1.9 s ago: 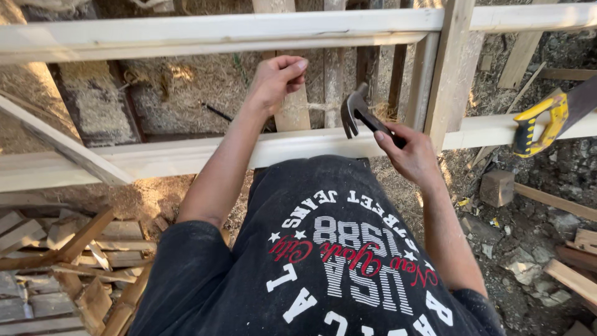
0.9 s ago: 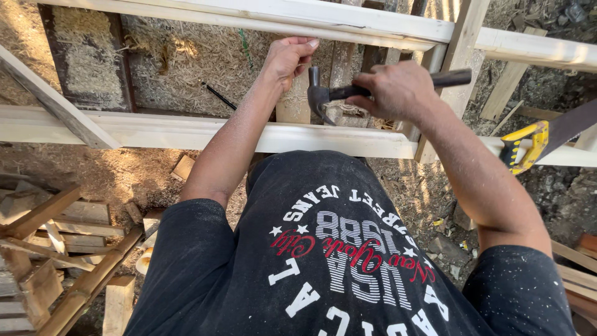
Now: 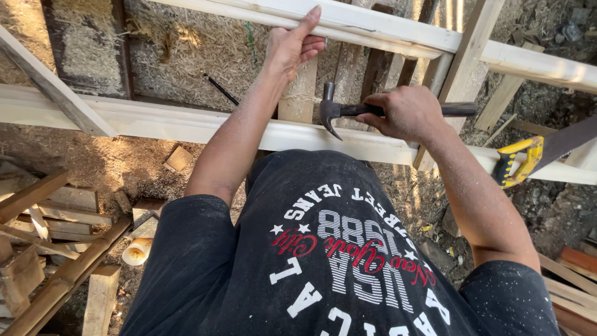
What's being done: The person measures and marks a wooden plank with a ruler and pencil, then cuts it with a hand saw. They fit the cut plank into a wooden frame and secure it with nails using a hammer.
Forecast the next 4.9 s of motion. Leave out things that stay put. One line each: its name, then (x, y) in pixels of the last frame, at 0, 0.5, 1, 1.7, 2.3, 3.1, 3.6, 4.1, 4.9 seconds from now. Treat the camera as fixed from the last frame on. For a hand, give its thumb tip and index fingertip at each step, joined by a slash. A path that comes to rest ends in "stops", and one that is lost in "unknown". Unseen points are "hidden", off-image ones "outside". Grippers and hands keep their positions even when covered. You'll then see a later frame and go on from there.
claw hammer with dark handle: (366, 110) (365, 104) (370, 107) (372, 64) (364, 95) (363, 118) (378, 120) (371, 110) (274, 68)
left hand: (316, 12)/(314, 26) (320, 15)/(323, 26) (301, 11)/(316, 33) (308, 9)/(316, 36) (311, 9)/(319, 35) outside outside outside outside
right hand: (361, 120)/(369, 106) (359, 118)/(369, 102) (362, 118)/(373, 102) (376, 89)/(387, 78) (368, 97)/(367, 81) (371, 127)/(371, 134) (378, 126)/(367, 132) (369, 114)/(358, 119) (266, 78)/(267, 81)

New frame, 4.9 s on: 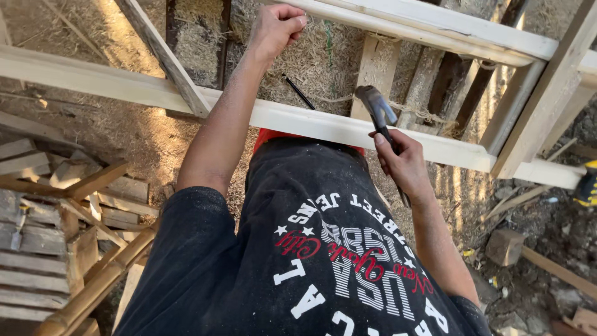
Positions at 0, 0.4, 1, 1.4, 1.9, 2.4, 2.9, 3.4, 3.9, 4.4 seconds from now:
claw hammer with dark handle: (382, 129) (344, 103) (334, 67) (341, 42) (344, 78) (332, 71) (325, 74) (325, 73) (348, 43) (340, 76)
left hand: (304, 18)/(305, 17) (306, 12)/(308, 9) (312, 7)/(313, 5) (316, 5)/(316, 5) outside outside outside outside outside outside
right hand: (376, 139)/(371, 138) (344, 117)/(353, 111) (328, 77)/(352, 59) (332, 66)/(352, 47) (336, 90)/(362, 80) (322, 85)/(346, 74) (317, 86)/(338, 75) (317, 85)/(340, 82) (343, 40)/(350, 57) (333, 91)/(357, 81)

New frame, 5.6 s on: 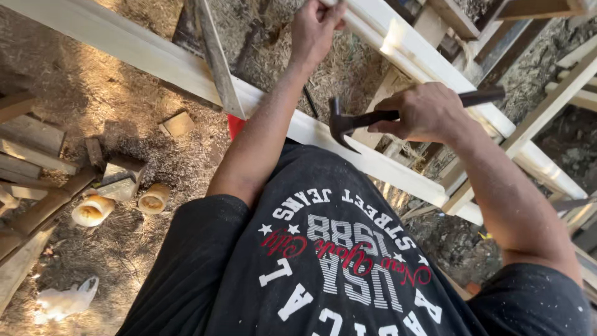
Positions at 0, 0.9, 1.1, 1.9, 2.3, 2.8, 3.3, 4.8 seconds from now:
claw hammer with dark handle: (378, 117) (377, 93) (382, 65) (390, 160) (396, 153) (390, 147) (392, 139) (381, 116)
left hand: (335, 5)/(332, 8) (331, 5)/(329, 4) (334, 6)/(330, 11) outside outside outside outside outside
right hand: (378, 117)/(379, 106) (385, 103)/(397, 98) (387, 91)/(390, 84) (382, 160)/(381, 172) (389, 155)/(386, 162) (385, 149)/(385, 153) (385, 142)/(386, 146) (369, 127)/(369, 139)

